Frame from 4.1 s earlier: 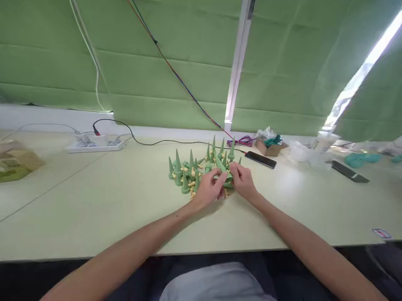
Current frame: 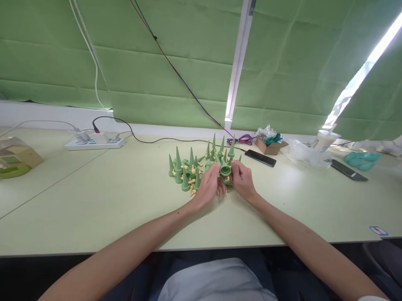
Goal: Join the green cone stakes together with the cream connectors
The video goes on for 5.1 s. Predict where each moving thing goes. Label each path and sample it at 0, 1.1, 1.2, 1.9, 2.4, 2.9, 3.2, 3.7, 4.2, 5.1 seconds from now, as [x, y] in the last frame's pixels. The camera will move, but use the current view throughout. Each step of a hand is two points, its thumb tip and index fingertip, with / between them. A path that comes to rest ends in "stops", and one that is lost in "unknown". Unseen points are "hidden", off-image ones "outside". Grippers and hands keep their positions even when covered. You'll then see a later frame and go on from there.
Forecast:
green cone stake: [225, 171] [224, 168] [224, 168] [222, 170] [222, 170] [230, 185] stops
left hand: [221, 163]/[221, 176] [228, 174]/[224, 177] [226, 175]/[224, 177] [227, 176]/[221, 181] [231, 180]/[226, 181] [236, 192]/[228, 191] [237, 188]/[232, 177] stops
right hand: [232, 162]/[233, 175] [228, 162]/[235, 178] [228, 162]/[235, 178] [226, 164]/[236, 177] [232, 160]/[239, 174] [259, 156]/[258, 152] [256, 159]/[259, 155] [257, 159]/[262, 151] [257, 159]/[258, 150] [256, 161]/[262, 149]

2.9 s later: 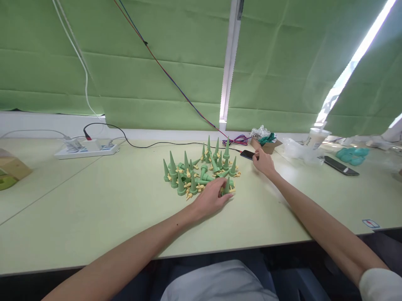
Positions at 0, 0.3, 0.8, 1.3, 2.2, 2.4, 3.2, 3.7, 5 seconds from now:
green cone stake: [227, 186] [226, 186] [226, 187] [226, 188] [225, 187] [225, 188] [223, 179] [218, 174] [226, 174]
left hand: [234, 194]/[226, 192] [234, 189]/[228, 178] [236, 192]/[230, 180] [236, 192]/[230, 179] [235, 192]/[230, 180] [235, 192]/[230, 179] [228, 184]/[226, 185] [222, 177]/[222, 174] [223, 178]/[224, 177]
right hand: [255, 156]/[254, 152] [253, 159]/[255, 155] [253, 159]/[258, 151] [254, 159]/[254, 150] [253, 161]/[258, 149] [252, 161]/[255, 152] [229, 167]/[233, 176] [225, 174]/[226, 181] [231, 165]/[237, 178]

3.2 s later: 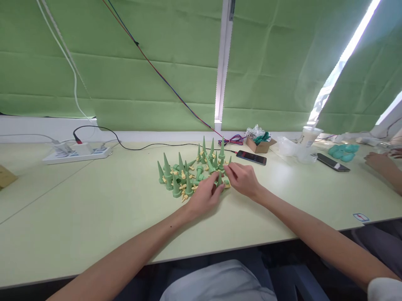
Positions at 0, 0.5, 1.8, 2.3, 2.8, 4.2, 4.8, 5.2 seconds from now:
left hand: [224, 184]/[223, 185] [218, 178]/[218, 174] [219, 178]/[220, 178] [225, 179]/[220, 192] [226, 183]/[219, 191] [218, 172]/[219, 184] [218, 176]/[214, 186] [220, 180]/[216, 190]
right hand: [225, 167]/[229, 176] [221, 175]/[222, 182] [227, 166]/[233, 178] [226, 169]/[229, 179] [225, 170]/[230, 181] [221, 175]/[227, 186] [220, 175]/[227, 191] [220, 174]/[231, 193]

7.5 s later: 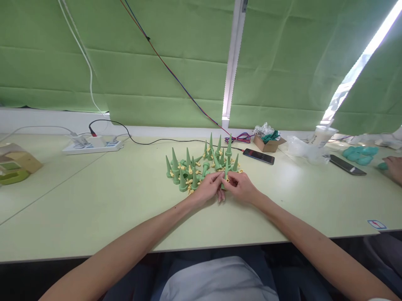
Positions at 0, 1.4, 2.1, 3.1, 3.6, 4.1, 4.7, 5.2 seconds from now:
green cone stake: [225, 176] [227, 182] [227, 183] [216, 171] [218, 171] stops
cream connector: hidden [239, 166] [241, 172] [230, 169] [227, 171] stops
left hand: [229, 172]/[226, 185] [230, 187]/[228, 187] [234, 189]/[230, 182] [223, 170]/[220, 169] [225, 171]/[221, 173] [226, 172]/[221, 175] [225, 171]/[221, 174] [227, 174]/[224, 177]
right hand: [223, 180]/[235, 185] [237, 164]/[238, 169] [241, 175]/[239, 173] [230, 171]/[232, 174] [228, 172]/[228, 176] [226, 172]/[229, 180] [226, 174]/[226, 176] [228, 171]/[236, 182]

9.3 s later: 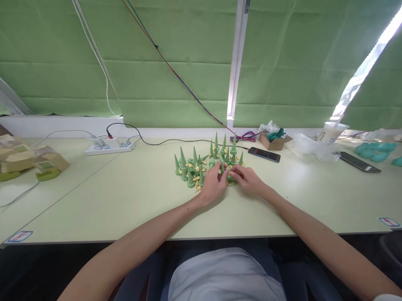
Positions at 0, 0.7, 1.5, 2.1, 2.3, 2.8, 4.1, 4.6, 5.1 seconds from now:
green cone stake: [222, 170] [225, 172] [223, 169] [227, 172] [229, 173] [241, 159] [241, 147] [242, 147] [238, 148]
left hand: [228, 171]/[227, 172] [230, 172]/[229, 173] [226, 165]/[228, 167] [228, 167]/[230, 175] [229, 169]/[229, 180] [229, 170]/[228, 173] [234, 177]/[233, 183] stops
right hand: [231, 172]/[232, 177] [231, 172]/[238, 180] [231, 170]/[240, 179] [229, 176]/[227, 175] [229, 178]/[226, 176] [240, 157]/[244, 161] [239, 148]/[244, 152] [240, 148]/[245, 153] [237, 151]/[243, 155]

